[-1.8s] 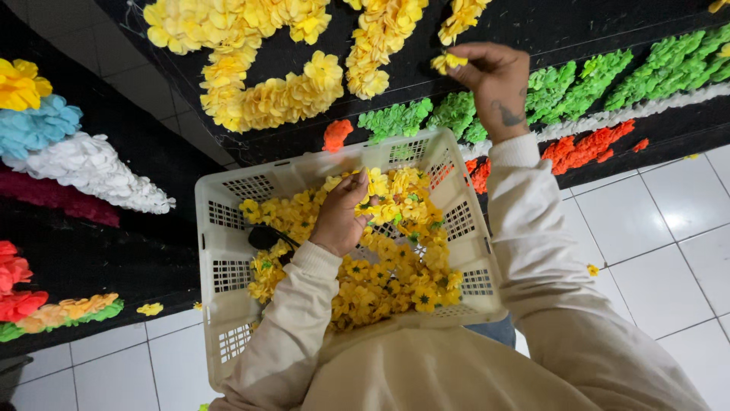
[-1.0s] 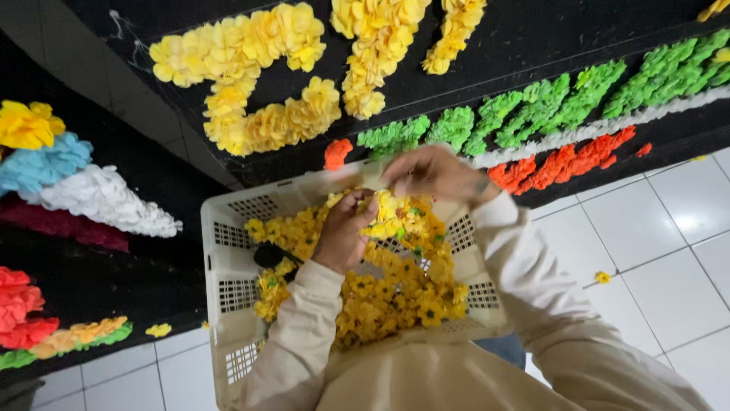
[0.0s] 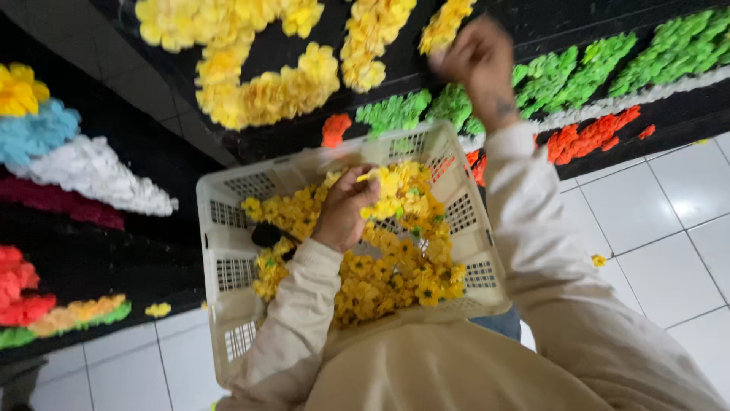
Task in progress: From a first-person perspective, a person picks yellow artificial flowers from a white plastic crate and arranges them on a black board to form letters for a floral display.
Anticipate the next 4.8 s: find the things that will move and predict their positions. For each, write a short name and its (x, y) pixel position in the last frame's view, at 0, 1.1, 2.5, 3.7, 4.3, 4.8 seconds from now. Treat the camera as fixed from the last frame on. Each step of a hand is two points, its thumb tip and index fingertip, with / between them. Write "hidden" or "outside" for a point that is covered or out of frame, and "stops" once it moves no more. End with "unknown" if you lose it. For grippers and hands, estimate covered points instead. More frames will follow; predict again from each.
yellow artificial flower: hidden hidden (378, 191) (443, 114) (434, 57) (430, 66)
left hand: (377, 184)/(376, 171) (379, 183)/(376, 171) (387, 195)/(381, 190) (372, 185)/(372, 169) (379, 190)/(379, 180) (378, 185)/(383, 192)
right hand: (427, 60)/(451, 67) (429, 50)/(454, 55) (384, 201)/(384, 182) (441, 114)/(443, 110) (441, 58)/(456, 55) (385, 197)/(386, 184)

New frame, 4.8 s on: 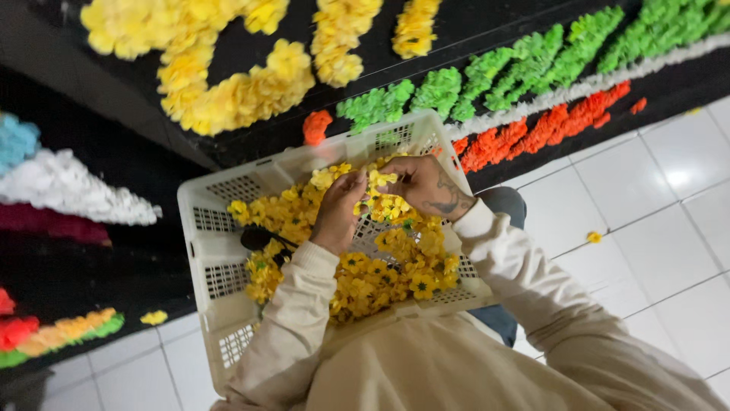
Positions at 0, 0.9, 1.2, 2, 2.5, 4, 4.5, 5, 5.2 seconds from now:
yellow artificial flower: (382, 179) (443, 115) (483, 55) (505, 43) hidden (495, 22) stops
yellow artificial flower: hidden hidden hidden hidden hidden (410, 195) (425, 165) (538, 7) outside
small green flower piece: hidden hidden hidden hidden hidden hidden (396, 186) (378, 184) (375, 185)
left hand: (365, 175)/(370, 181) (351, 188)/(351, 176) (350, 197)/(348, 181) (341, 202)/(339, 190) (370, 196)/(369, 185) (406, 212)/(405, 197) (420, 190)/(407, 168) (393, 182)/(393, 168) (392, 182)/(390, 175)
right hand: (372, 187)/(372, 174) (442, 115)/(433, 101) (486, 51)/(485, 38) (506, 34)/(508, 33) unknown

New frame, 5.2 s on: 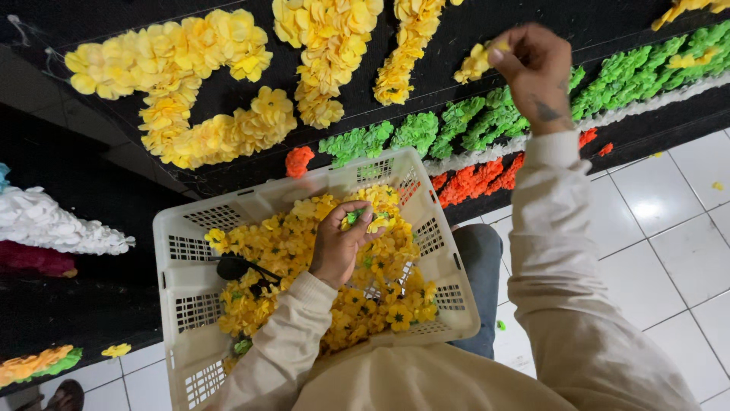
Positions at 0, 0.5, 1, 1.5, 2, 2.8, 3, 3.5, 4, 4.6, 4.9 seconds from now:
yellow artificial flower: (378, 223) (404, 172) (497, 39) (496, 33) (496, 33) (496, 33) (496, 33) (496, 33) (496, 33) (496, 33) hidden
small green flower piece: (354, 216) (363, 211) (373, 213) (383, 215) (408, 185) (454, 125) hidden hidden hidden hidden hidden
yellow artificial flower: hidden hidden hidden hidden hidden hidden hidden hidden (384, 245) (506, 37) (496, 19)
left hand: (370, 213)/(369, 206) (355, 205)/(363, 199) (362, 206)/(374, 203) (372, 211)/(387, 204) (372, 215)/(378, 204) (361, 213)/(355, 204) (361, 211)/(360, 215) (334, 319)/(344, 294) (344, 274)/(344, 268) (326, 255)/(330, 265) (331, 250)/(335, 255)
right hand: (486, 50)/(495, 47) (416, 172)/(406, 163) (494, 41)/(505, 40) (417, 172)/(410, 163) (405, 185)/(398, 177) (470, 117)/(458, 120) (375, 242)/(366, 214) (400, 324)/(382, 310) (383, 260)/(397, 253) (511, 33)/(517, 28) (498, 18)/(517, 20)

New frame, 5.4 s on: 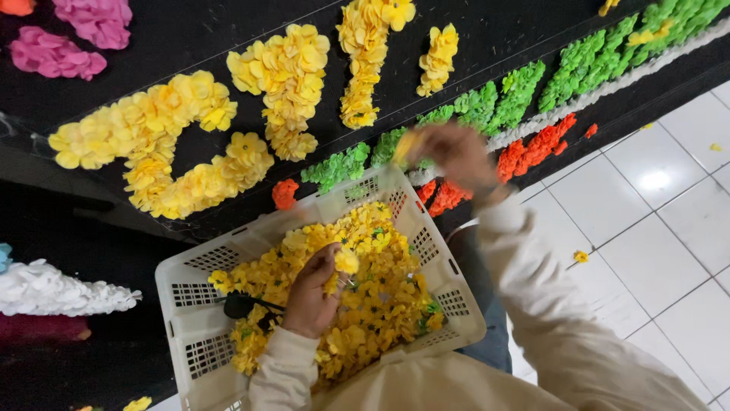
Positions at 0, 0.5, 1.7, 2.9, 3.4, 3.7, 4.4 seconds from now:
yellow artificial flower: (405, 146) (450, 25) outside outside outside hidden hidden
yellow artificial flower: hidden hidden hidden hidden hidden (326, 230) (386, 206)
left hand: (332, 255)/(337, 245) (331, 261)/(323, 245) (317, 256)/(337, 251) (324, 256)/(322, 247) (323, 242)/(322, 238) (326, 236)/(323, 223) (381, 212)/(372, 199)
right hand: (414, 151)/(401, 143) (448, 26)/(460, 20) (454, 10)/(460, 8) (388, 235)/(363, 218) outside outside (382, 213)/(372, 200)

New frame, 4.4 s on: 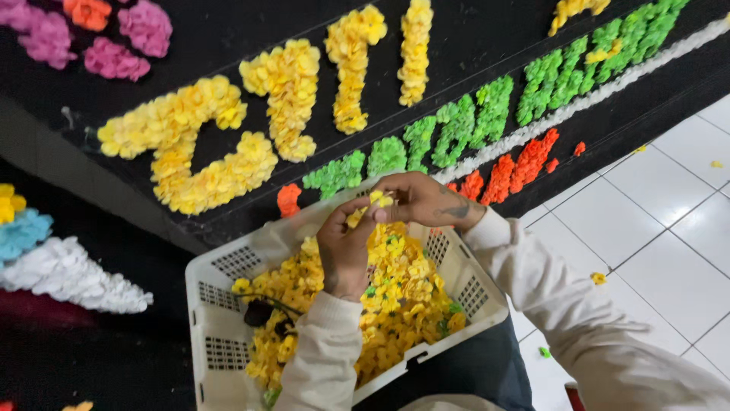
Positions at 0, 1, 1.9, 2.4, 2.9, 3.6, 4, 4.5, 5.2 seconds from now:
yellow artificial flower: (380, 202) (454, 10) hidden hidden hidden hidden hidden hidden hidden
yellow artificial flower: hidden (364, 228) (373, 227) (414, 120) (414, 91) (407, 87) (407, 87) (407, 87) hidden
yellow artificial flower: hidden (373, 249) (360, 256) (363, 238) (365, 222) (404, 107) (395, 85) (391, 88) hidden
yellow artificial flower: hidden hidden hidden hidden hidden hidden hidden (373, 221) (384, 198)
left hand: (374, 204)/(366, 197) (377, 234)/(374, 222) (364, 220)/(369, 224) (377, 231)/(372, 215) (378, 228)/(367, 212) (408, 306)/(406, 263) (422, 328)/(418, 314) (370, 224)/(370, 221) (366, 209)/(365, 202)
right hand: (376, 209)/(367, 200) (456, 17)/(451, 11) (404, 128)/(393, 143) (423, 115)/(418, 111) (418, 87)/(423, 86) (413, 102)/(413, 98) (404, 80)/(415, 80) (376, 227)/(371, 214) (387, 212)/(382, 192)

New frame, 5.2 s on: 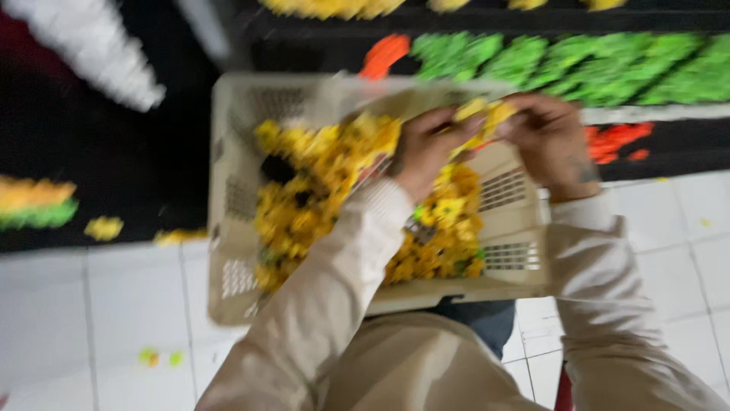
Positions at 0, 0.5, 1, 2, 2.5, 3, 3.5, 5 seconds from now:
yellow artificial flower: (497, 114) (621, 1) hidden hidden hidden hidden hidden hidden
yellow artificial flower: hidden hidden hidden (446, 181) (453, 144) outside outside outside
left hand: (482, 118)/(474, 108) (460, 115)/(459, 114) (459, 119)/(455, 114) (454, 103)/(466, 111) (456, 110)/(466, 132) (432, 276)/(432, 265) (447, 223)/(458, 228) (472, 143)/(471, 132)
right hand: (491, 132)/(499, 106) (623, 5)/outside unknown

